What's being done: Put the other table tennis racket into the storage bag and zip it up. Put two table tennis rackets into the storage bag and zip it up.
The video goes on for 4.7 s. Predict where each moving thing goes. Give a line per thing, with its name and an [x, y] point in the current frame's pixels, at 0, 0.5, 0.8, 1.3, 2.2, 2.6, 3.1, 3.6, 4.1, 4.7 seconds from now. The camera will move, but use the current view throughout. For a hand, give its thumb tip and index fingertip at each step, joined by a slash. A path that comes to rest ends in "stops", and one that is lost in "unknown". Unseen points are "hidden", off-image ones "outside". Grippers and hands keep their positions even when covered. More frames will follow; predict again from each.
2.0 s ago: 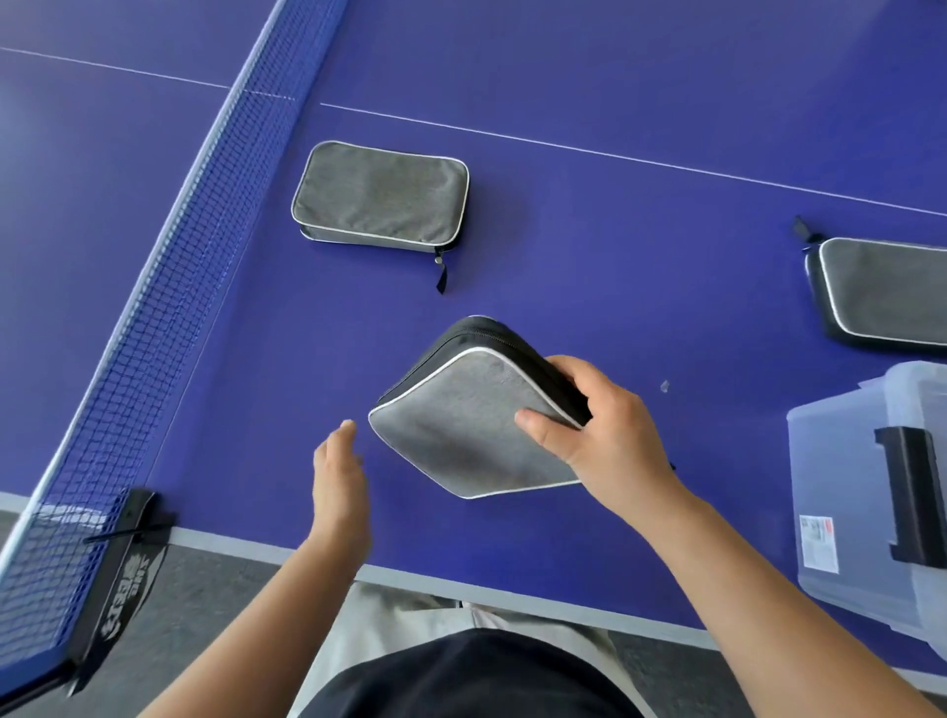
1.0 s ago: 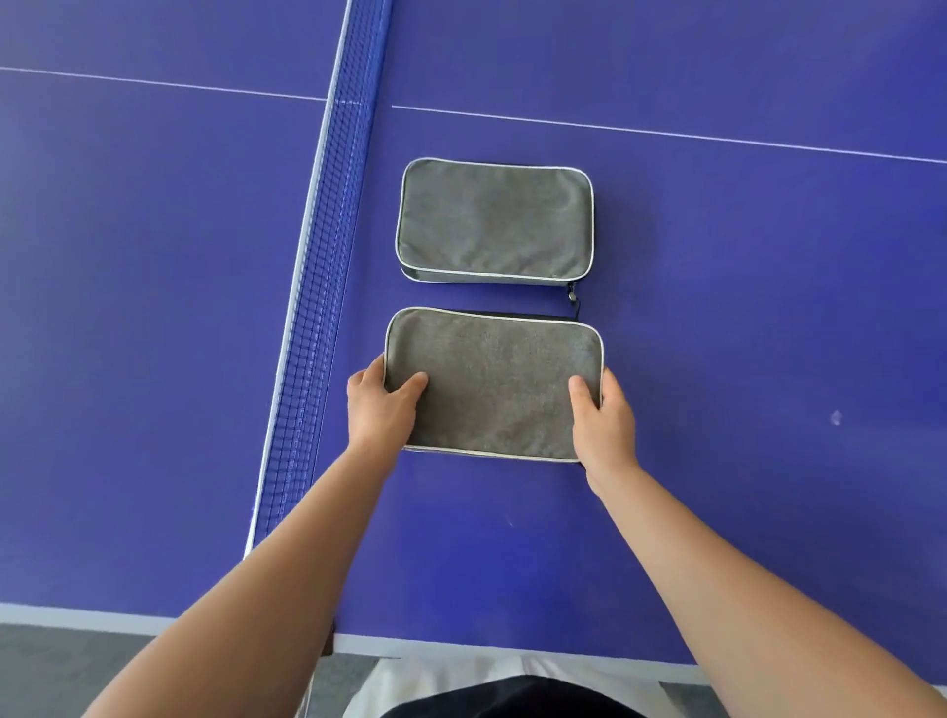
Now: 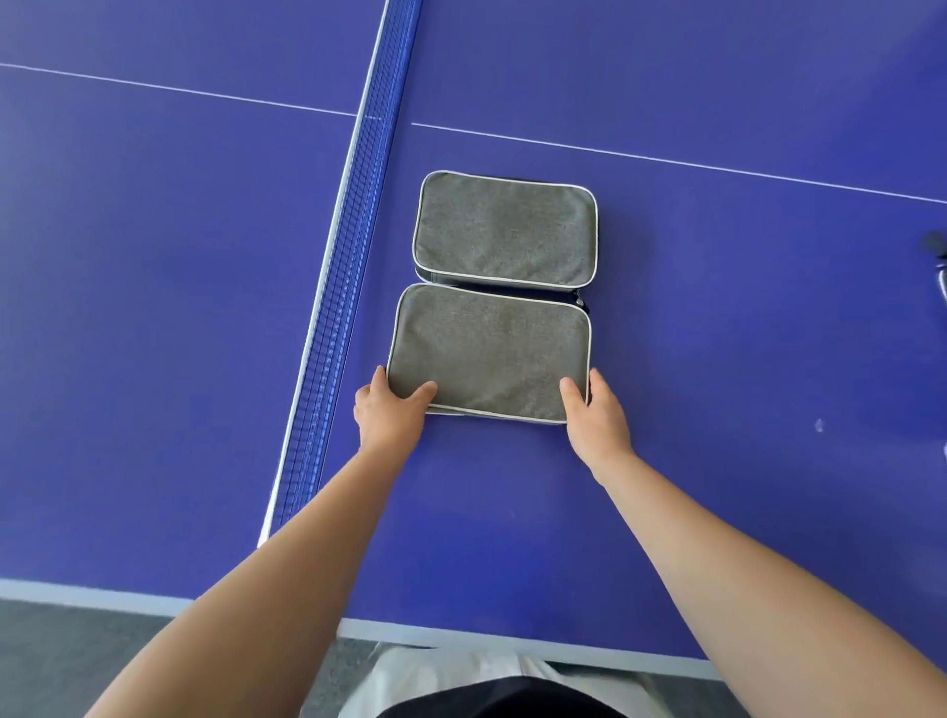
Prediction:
gray zippered racket bag with white piping: [490, 354] [480, 322] [480, 322] [480, 322] hidden hidden hidden hidden hidden hidden
left hand: [432, 383]/[404, 380] [479, 623]/[444, 588] outside outside outside outside outside outside outside outside
right hand: [565, 375]/[584, 369] [594, 592]/[596, 549] outside outside outside outside outside outside outside outside

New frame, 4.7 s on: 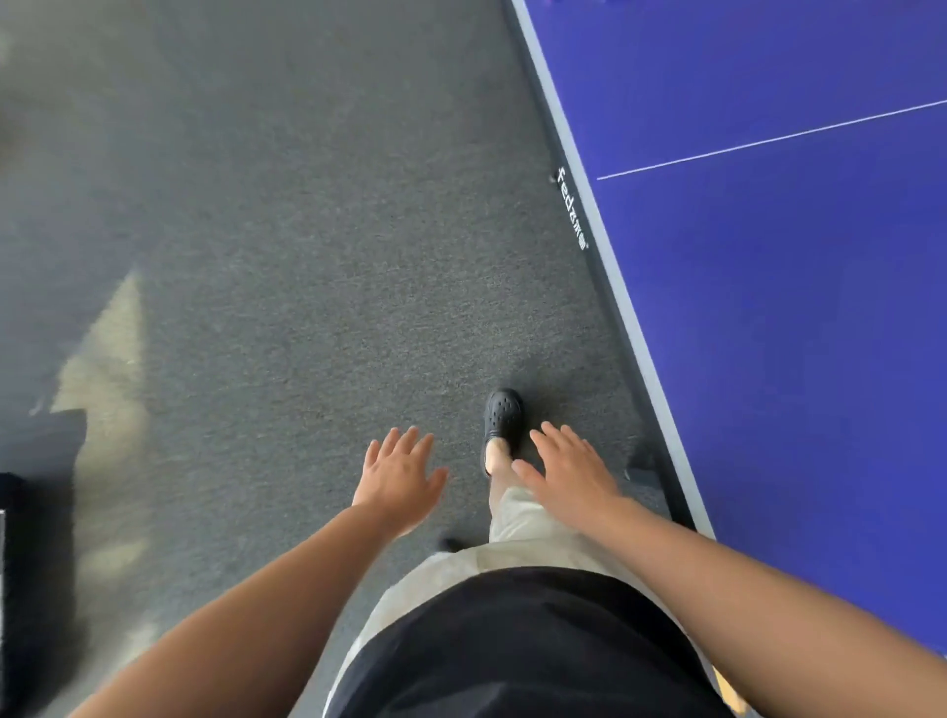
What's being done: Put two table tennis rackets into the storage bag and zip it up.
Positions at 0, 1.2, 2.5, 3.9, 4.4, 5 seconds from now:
left hand: [444, 462]/[428, 428] [442, 49]/[448, 45] outside outside outside outside
right hand: [519, 459]/[536, 427] [478, 48]/[507, 72] outside outside outside outside

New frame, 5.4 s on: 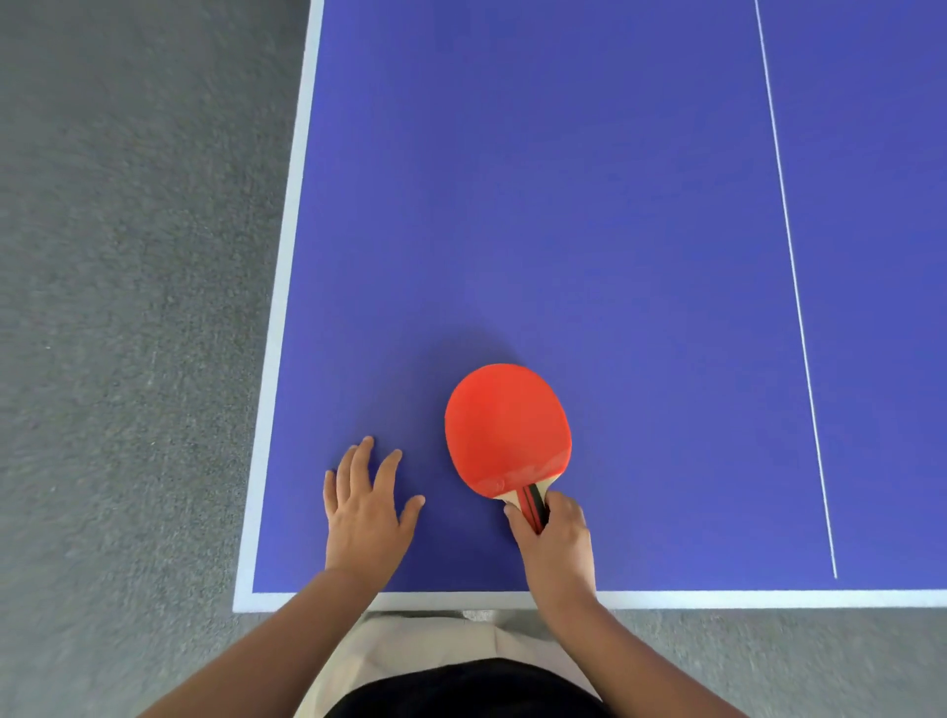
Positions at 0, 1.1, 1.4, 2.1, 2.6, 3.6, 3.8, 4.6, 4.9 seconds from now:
red table tennis racket: [511, 440] [547, 505] [685, 676] outside outside outside outside outside outside
red table tennis racket: [499, 465] [525, 473] [594, 568] outside outside outside outside outside outside
left hand: [415, 501]/[392, 460] [434, 526]/[413, 482] [506, 617]/[503, 569] outside outside outside outside outside outside
right hand: [512, 504]/[533, 524] [534, 559]/[553, 561] [620, 698]/[635, 703] outside outside outside outside outside outside

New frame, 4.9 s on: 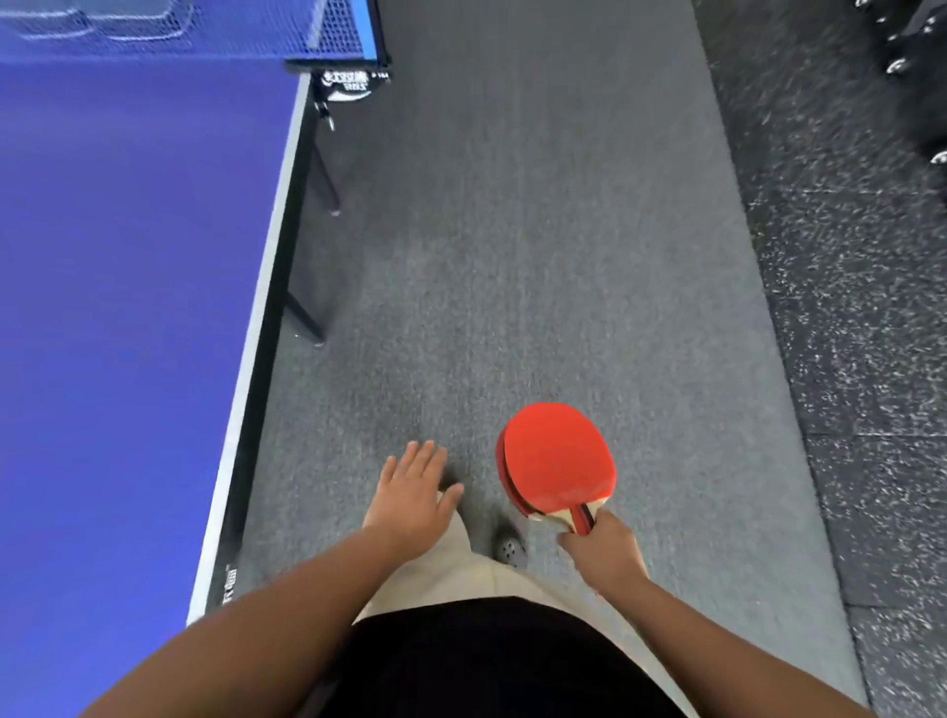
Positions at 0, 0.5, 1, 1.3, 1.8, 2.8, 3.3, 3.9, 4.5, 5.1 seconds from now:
red table tennis racket: [561, 466] [526, 254] [514, 113] [509, 43] outside outside [260, 7] [257, 0] [251, 9] [251, 9]
red table tennis racket: [549, 472] [520, 272] [509, 131] [506, 59] outside outside [260, 4] hidden hidden hidden
left hand: [455, 479]/[437, 441] [423, 263]/[408, 248] [449, 127]/[431, 120] [462, 55]/[440, 55] outside [303, 3]/[279, 20] [292, 7]/[267, 29] [284, 3]/[261, 23] outside outside
right hand: [562, 536]/[581, 537] [526, 292]/[542, 289] [521, 130]/[533, 130] [531, 48]/[539, 42] outside outside outside outside outside outside

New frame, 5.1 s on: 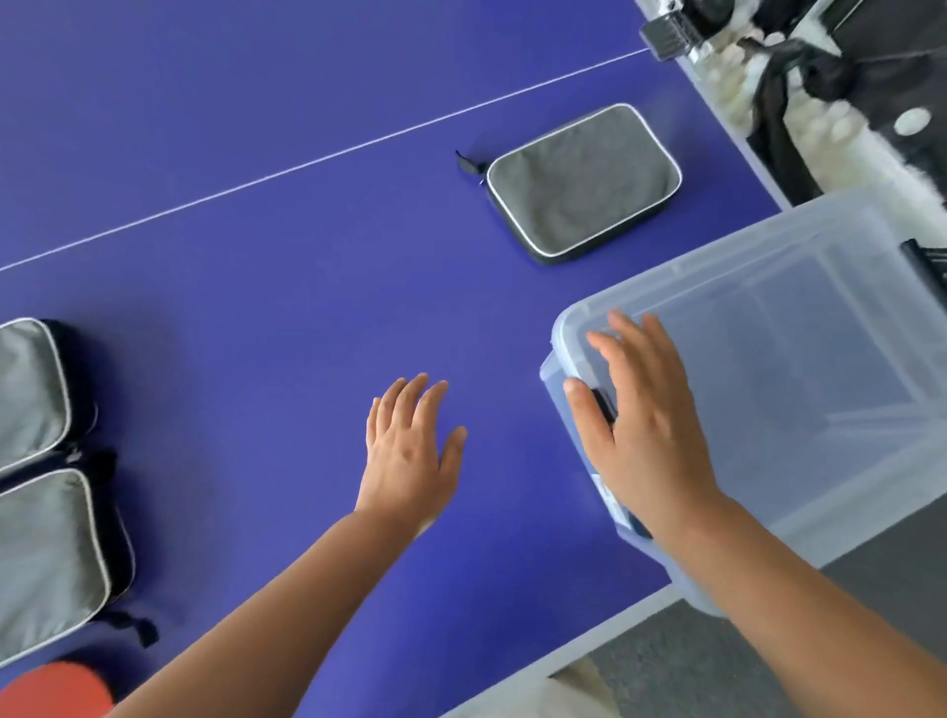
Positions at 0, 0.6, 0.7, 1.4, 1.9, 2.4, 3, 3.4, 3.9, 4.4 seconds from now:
gray zippered racket bag with white piping: [583, 181] [583, 181] [583, 181] [527, 231] [400, 378] [312, 621] outside outside outside outside
left hand: [456, 428]/[438, 386] [548, 262]/[518, 263] [551, 234]/[521, 262] [481, 271]/[463, 278] [345, 462]/[315, 461] outside outside outside outside outside
right hand: [577, 379]/[596, 341] [551, 323]/[561, 299] [552, 322]/[559, 301] [551, 323]/[556, 304] [549, 332]/[562, 308] outside/[184, 639] outside outside outside outside

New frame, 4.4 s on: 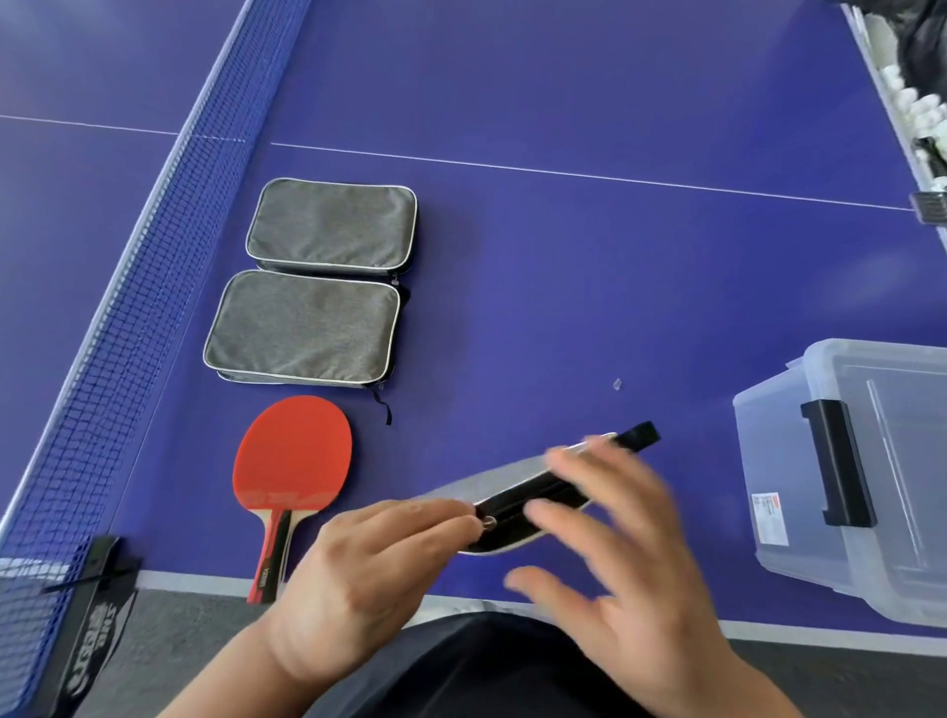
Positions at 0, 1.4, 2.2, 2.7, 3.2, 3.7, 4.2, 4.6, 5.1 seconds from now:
gray zippered racket bag with white piping: [503, 496] [506, 523] [501, 503] [480, 526] [483, 490] [486, 486] [496, 482] stops
left hand: [443, 530]/[477, 513] [425, 494]/[431, 491] [407, 460]/[388, 437] [517, 533]/[489, 538] [376, 466]/[364, 481] [468, 490]/[462, 441] [480, 486]/[469, 435] [309, 551]/[230, 532] [290, 549]/[274, 558]
right hand: [514, 556]/[539, 489] [506, 532]/[504, 505] [528, 502]/[527, 494] [497, 459]/[497, 480] [600, 448]/[613, 455] [521, 482]/[536, 442] [520, 481]/[540, 438] [465, 525]/[487, 471] [434, 528]/[460, 472]

